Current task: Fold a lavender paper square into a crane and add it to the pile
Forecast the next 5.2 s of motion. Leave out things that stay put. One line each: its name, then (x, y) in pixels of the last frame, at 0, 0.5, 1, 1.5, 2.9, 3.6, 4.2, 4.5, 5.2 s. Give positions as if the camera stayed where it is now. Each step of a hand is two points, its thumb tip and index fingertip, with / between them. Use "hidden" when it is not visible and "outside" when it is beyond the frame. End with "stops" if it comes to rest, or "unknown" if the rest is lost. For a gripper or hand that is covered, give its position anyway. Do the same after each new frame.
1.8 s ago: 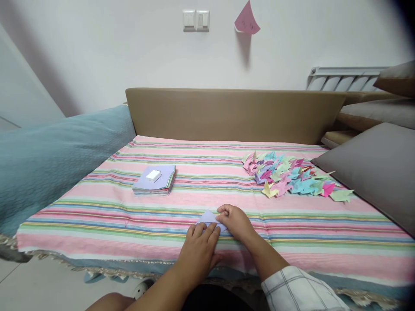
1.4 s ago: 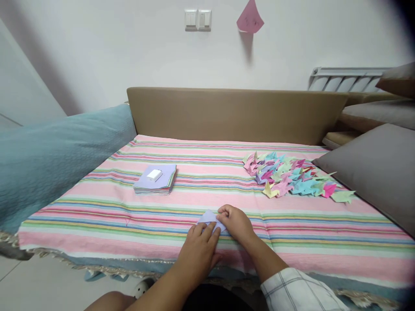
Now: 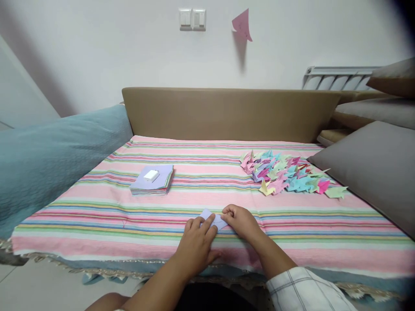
lavender origami paper: (213, 219) (215, 220) (216, 219) (217, 219) (211, 217) (205, 224) stops
left hand: (219, 255)/(217, 231) (219, 252)/(217, 229) (221, 254)/(221, 224) (221, 253)/(221, 223) (219, 255)/(220, 221) (196, 228)/(199, 218) (195, 225)/(198, 221) (195, 222)/(199, 222) (195, 224)/(203, 224)
right hand: (223, 216)/(223, 214) (227, 216)/(226, 216) (228, 216)/(228, 214) (225, 245)/(221, 222) (214, 237)/(212, 213) (211, 244)/(208, 224) (208, 244)/(206, 221) stops

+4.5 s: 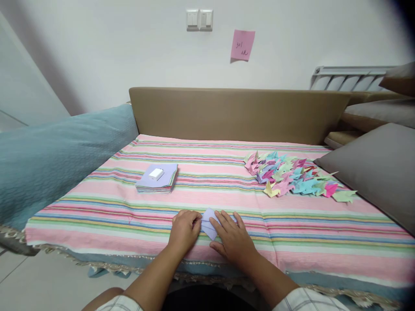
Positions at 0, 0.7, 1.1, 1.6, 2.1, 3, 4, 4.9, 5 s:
lavender origami paper: (208, 222) (209, 222) (209, 222) (210, 222) (209, 222) (211, 222) (213, 219) (220, 219) (220, 218)
left hand: (199, 221)/(203, 220) (199, 222)/(206, 222) (199, 223)/(205, 220) (202, 219)/(199, 221) (198, 218)/(198, 221) (198, 222)/(208, 218) (208, 237)/(216, 226) (224, 249)/(222, 221) (223, 248)/(222, 221)
right hand: (210, 243)/(209, 219) (209, 242)/(210, 219) (209, 242)/(210, 219) (216, 216)/(212, 214) (216, 216)/(214, 213) (217, 219)/(210, 218) (218, 218)/(211, 216) (236, 209)/(234, 213) (233, 210)/(234, 217)

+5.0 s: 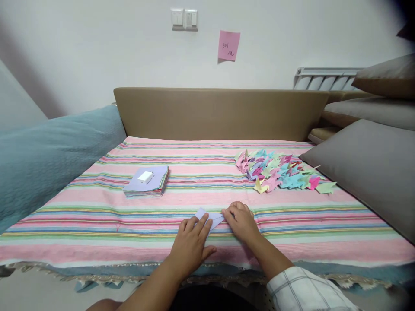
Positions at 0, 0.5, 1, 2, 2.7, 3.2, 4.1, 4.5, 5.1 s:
lavender origami paper: (212, 219) (211, 218) (209, 219) (212, 220) (208, 224) (202, 223) (198, 224) stops
left hand: (216, 248)/(213, 221) (217, 249)/(213, 221) (217, 250)/(213, 222) (214, 250)/(213, 221) (203, 221)/(205, 227) (197, 219)/(195, 205) (179, 224)/(189, 215) (183, 223)/(190, 212) (189, 227)/(193, 206)
right hand: (224, 210)/(226, 216) (223, 213)/(227, 217) (216, 224)/(212, 213) (229, 226)/(225, 219) (214, 226)/(211, 225) (212, 222)/(212, 212) (210, 225)/(207, 221) stops

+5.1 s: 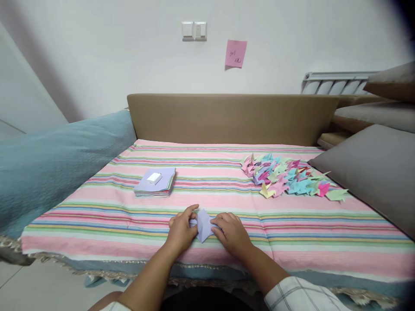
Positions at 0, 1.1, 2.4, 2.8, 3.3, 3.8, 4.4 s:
lavender origami paper: (204, 225) (206, 225) (209, 225) (212, 223) (214, 224) (214, 226) (211, 226)
left hand: (195, 227)/(199, 207) (205, 224)/(207, 221) (207, 233)/(209, 224) (209, 229)/(210, 214) (213, 231)/(218, 219) (209, 228)/(214, 221) (204, 223)/(209, 218)
right hand: (213, 228)/(210, 223) (211, 232)/(210, 224) (213, 230)/(212, 224) (221, 228)/(218, 221) (222, 224)/(220, 219) (220, 226)/(220, 229) (217, 223)/(214, 221)

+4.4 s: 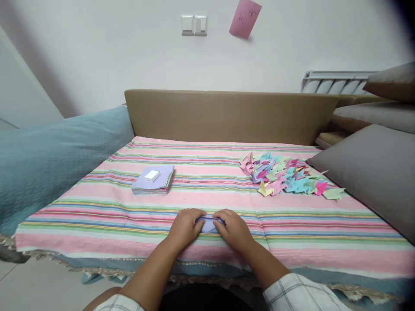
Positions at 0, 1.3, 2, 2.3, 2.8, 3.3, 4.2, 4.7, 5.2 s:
left hand: (202, 221)/(207, 216) (203, 219)/(206, 212) (203, 219)/(207, 217) (203, 219)/(206, 218) (201, 220)/(204, 210) (202, 218)/(206, 210) (216, 236)/(213, 215) (217, 233)/(214, 216) (212, 224)/(215, 215)
right hand: (215, 221)/(212, 219) (220, 219)/(216, 214) (223, 218)/(220, 215) (224, 217)/(219, 215) (218, 219)/(214, 220) (214, 223)/(212, 223) (216, 223)/(213, 222) (224, 222)/(221, 220) (222, 220)/(220, 216)

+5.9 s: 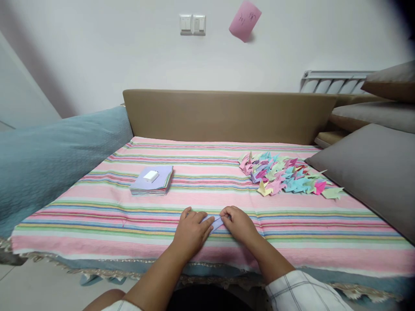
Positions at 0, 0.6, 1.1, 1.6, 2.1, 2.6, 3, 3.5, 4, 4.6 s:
left hand: (211, 226)/(216, 219) (211, 227)/(215, 220) (210, 228)/(213, 220) (210, 228)/(212, 217) (210, 233)/(206, 229) (211, 235)/(206, 235) (211, 229)/(207, 234) (210, 230)/(207, 234) (210, 230)/(207, 231) (212, 231)/(213, 220)
right hand: (225, 217)/(221, 218) (224, 222)/(222, 221) (225, 221)/(224, 217) (223, 220)/(224, 225) (220, 226)/(223, 224) (215, 225)/(220, 227) (217, 224)/(221, 226) (220, 222)/(224, 229) (220, 221)/(221, 225) (220, 220)/(223, 224)

